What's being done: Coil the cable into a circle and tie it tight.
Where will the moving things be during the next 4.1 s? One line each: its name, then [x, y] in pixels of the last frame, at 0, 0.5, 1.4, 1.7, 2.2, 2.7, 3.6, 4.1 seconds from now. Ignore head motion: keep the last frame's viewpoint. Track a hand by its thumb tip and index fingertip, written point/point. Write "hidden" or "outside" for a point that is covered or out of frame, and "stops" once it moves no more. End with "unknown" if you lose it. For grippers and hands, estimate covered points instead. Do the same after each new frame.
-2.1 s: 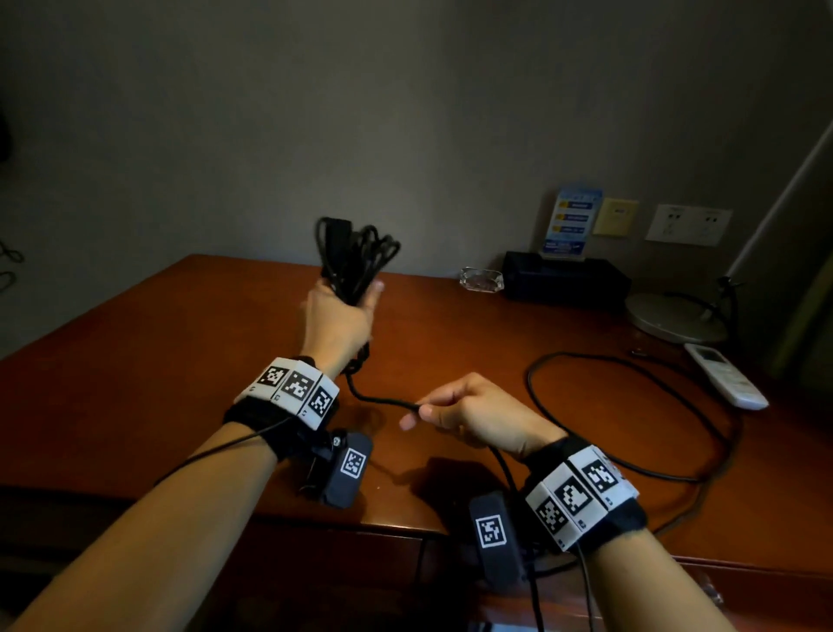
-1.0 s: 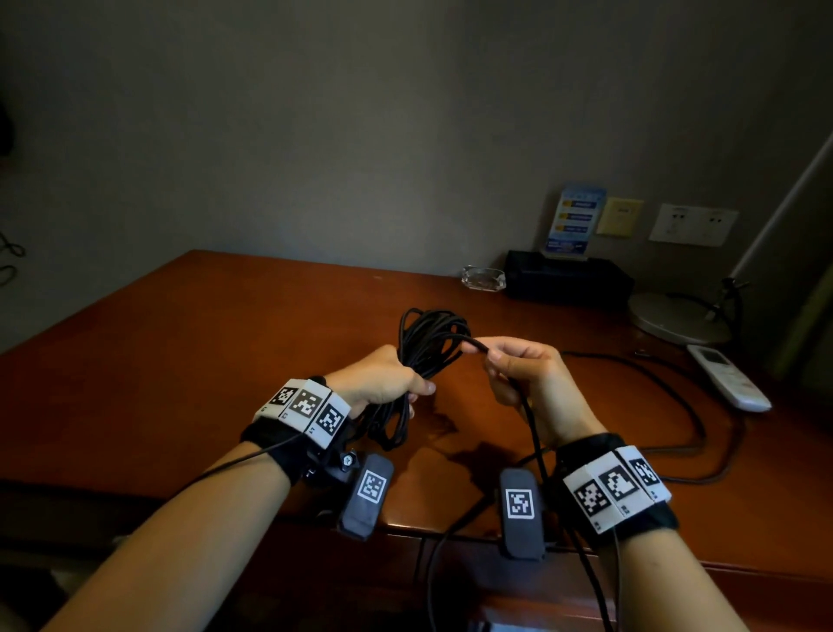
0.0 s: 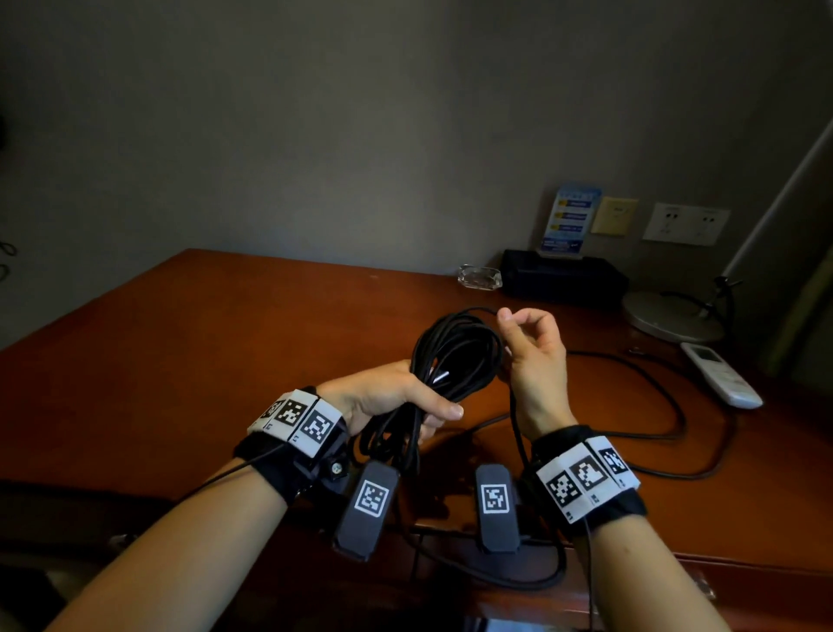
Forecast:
black cable: [436, 374] [427, 359] [427, 323] [426, 320] [394, 318] [346, 303] [420, 327] [440, 347]
left hand: [460, 419]/[441, 408] [465, 390]/[454, 390] [464, 339]/[455, 333] [461, 335]/[464, 340] [415, 297]/[419, 301] [365, 296]/[365, 302] [453, 324]/[434, 353] [482, 369]/[475, 358]
right hand: [505, 310]/[514, 322] [499, 298]/[500, 308] [459, 343]/[446, 328] [454, 353]/[438, 343] [445, 366]/[454, 380] [416, 415]/[404, 402] [465, 374]/[455, 387] [462, 334]/[460, 347]

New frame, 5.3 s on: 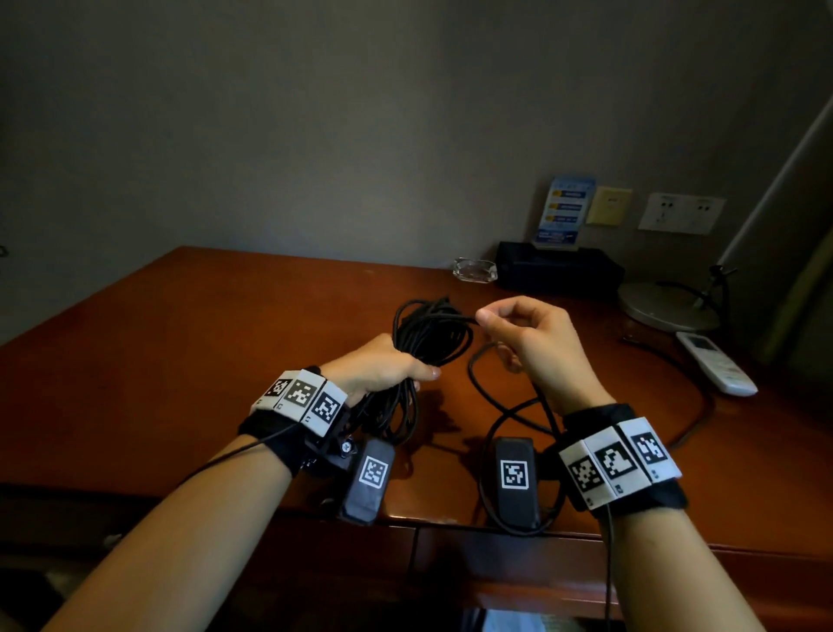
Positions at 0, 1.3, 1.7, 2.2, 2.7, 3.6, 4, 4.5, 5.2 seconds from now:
black cable: [416, 349] [373, 309] [403, 325] [436, 300] [433, 304] [440, 304] [417, 282] [383, 250] [411, 253]
left hand: [439, 376]/[424, 381] [377, 334]/[369, 337] [429, 349]/[414, 352] [474, 316]/[480, 312] [465, 318]/[471, 306] [478, 311]/[472, 316] [453, 279]/[452, 293] [383, 214]/[393, 229] [419, 216]/[427, 228]
right hand: [479, 314]/[481, 320] [483, 306]/[472, 306] [509, 273]/[491, 269] [493, 265]/[488, 278] [481, 280]/[475, 294] [552, 247]/[541, 253] [545, 264]/[537, 272] [446, 327]/[405, 328] [425, 335]/[415, 325]

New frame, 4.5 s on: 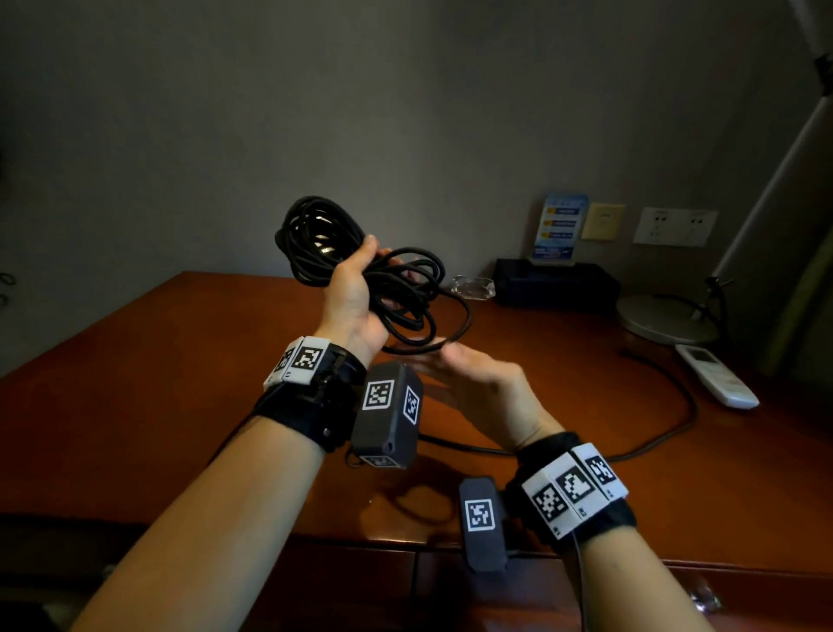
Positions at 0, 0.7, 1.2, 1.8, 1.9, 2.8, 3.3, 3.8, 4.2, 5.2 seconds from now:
black cable: [377, 274] [404, 276] [438, 333] [431, 332] [434, 337] [449, 387] [426, 360] [389, 317] [401, 319] [372, 309]
left hand: [377, 238]/[386, 254] [411, 240]/[418, 252] [483, 323]/[481, 328] [473, 362]/[483, 349] [474, 372]/[485, 348] [455, 438]/[461, 424] [448, 396]/[443, 389] [426, 335]/[419, 337] [440, 328]/[433, 340] [388, 286]/[390, 295]
right hand: [439, 349]/[401, 349] [420, 356]/[410, 346] [480, 314]/[479, 298] [497, 304]/[490, 292] [502, 308]/[495, 293] [481, 301]/[503, 288] [486, 317]/[494, 325] [507, 320]/[482, 331] [437, 345]/[429, 358] [447, 358]/[443, 397]

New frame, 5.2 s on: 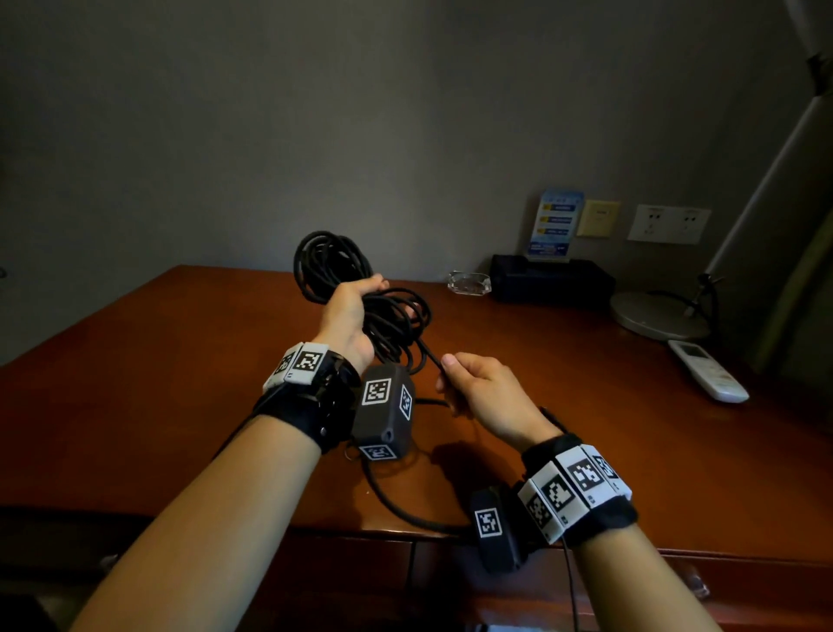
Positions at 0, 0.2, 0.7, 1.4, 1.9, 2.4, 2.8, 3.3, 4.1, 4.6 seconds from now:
black cable: [370, 302] [365, 300] [335, 277] [404, 311] [425, 366] [432, 364] [407, 329] [429, 354] [421, 336] [425, 327]
left hand: [386, 280]/[388, 289] [375, 285]/[372, 282] [358, 278]/[353, 281] [444, 307]/[437, 312] [459, 331]/[467, 357] [435, 404]/[446, 397] [405, 363]/[411, 355] [454, 404]/[448, 403] [464, 358]/[466, 355] [459, 348]/[467, 352]
right hand: [444, 351]/[440, 390] [424, 366]/[423, 399] [403, 397]/[422, 418] [460, 288]/[437, 312] [457, 288]/[479, 305] [439, 304]/[479, 317] [481, 319]/[478, 314] [472, 286]/[469, 290] [467, 289]/[477, 317] [462, 305]/[469, 336]

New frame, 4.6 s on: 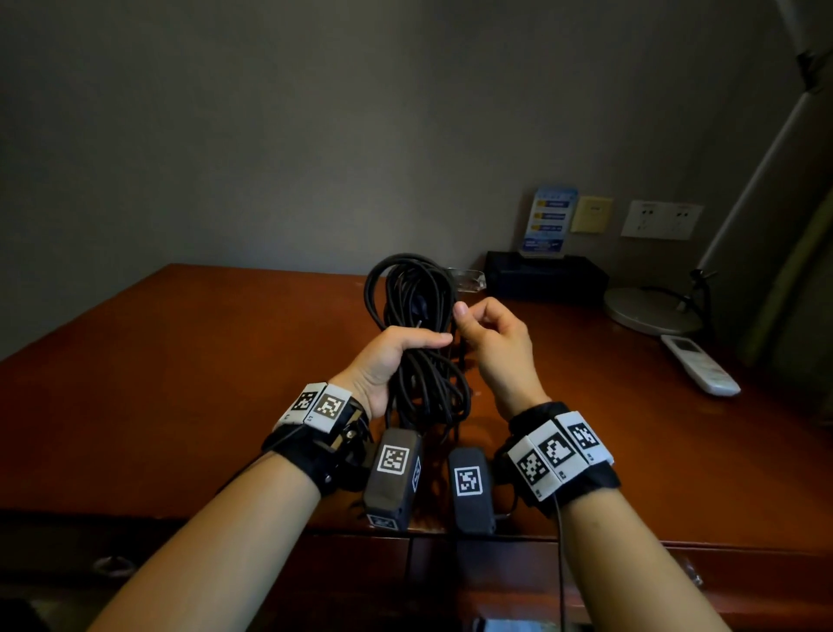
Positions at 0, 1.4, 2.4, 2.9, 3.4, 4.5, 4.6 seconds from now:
black cable: [420, 323] [356, 298] [407, 356] [408, 355] [406, 323] [427, 330] [427, 340]
left hand: [454, 344]/[462, 348] [369, 308]/[359, 297] [417, 405]/[421, 382] [393, 373]/[390, 347] [399, 335]/[388, 306] [420, 342]/[400, 315] [417, 353]/[398, 326]
right hand: [456, 301]/[464, 332] [408, 406]/[404, 410] [418, 354]/[438, 382] [426, 375]/[440, 388] [420, 341]/[420, 383] unknown

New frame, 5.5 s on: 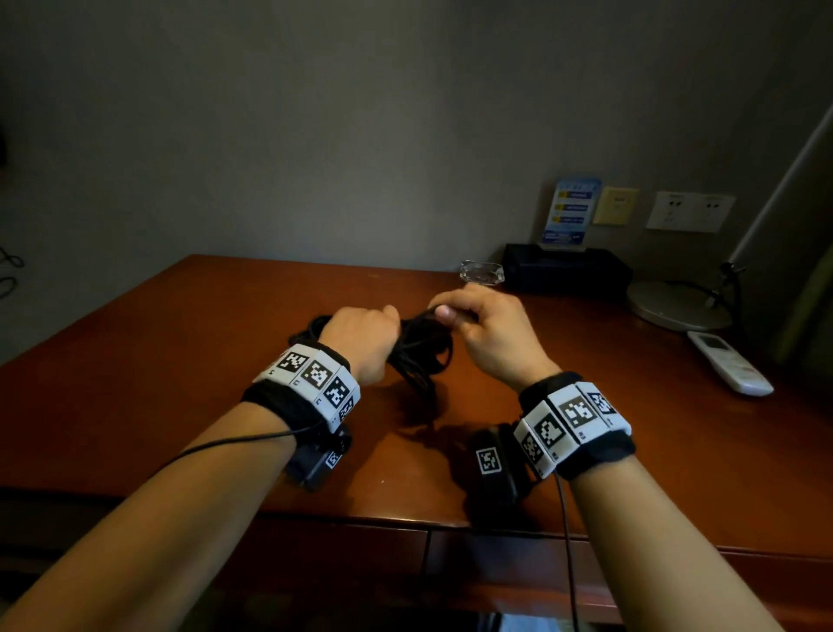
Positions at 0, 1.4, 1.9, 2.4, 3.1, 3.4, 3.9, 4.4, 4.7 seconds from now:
black cable: [401, 343] [428, 273] [462, 260] [466, 300] [437, 315] [429, 304] [419, 295] stops
left hand: [374, 350]/[384, 325] [430, 297]/[403, 272] [445, 271]/[435, 248] [458, 297]/[450, 287] [455, 349]/[457, 333] [445, 335]/[436, 331] [428, 326]/[412, 320] [434, 323]/[426, 323] [436, 325]/[433, 326]
right hand: [438, 307]/[426, 305] [433, 295]/[431, 292] [455, 255]/[451, 257] [479, 287]/[468, 297] [450, 295]/[436, 308] [457, 287]/[460, 305] [468, 307]/[480, 296] [459, 312]/[444, 298] [453, 304]/[443, 294]

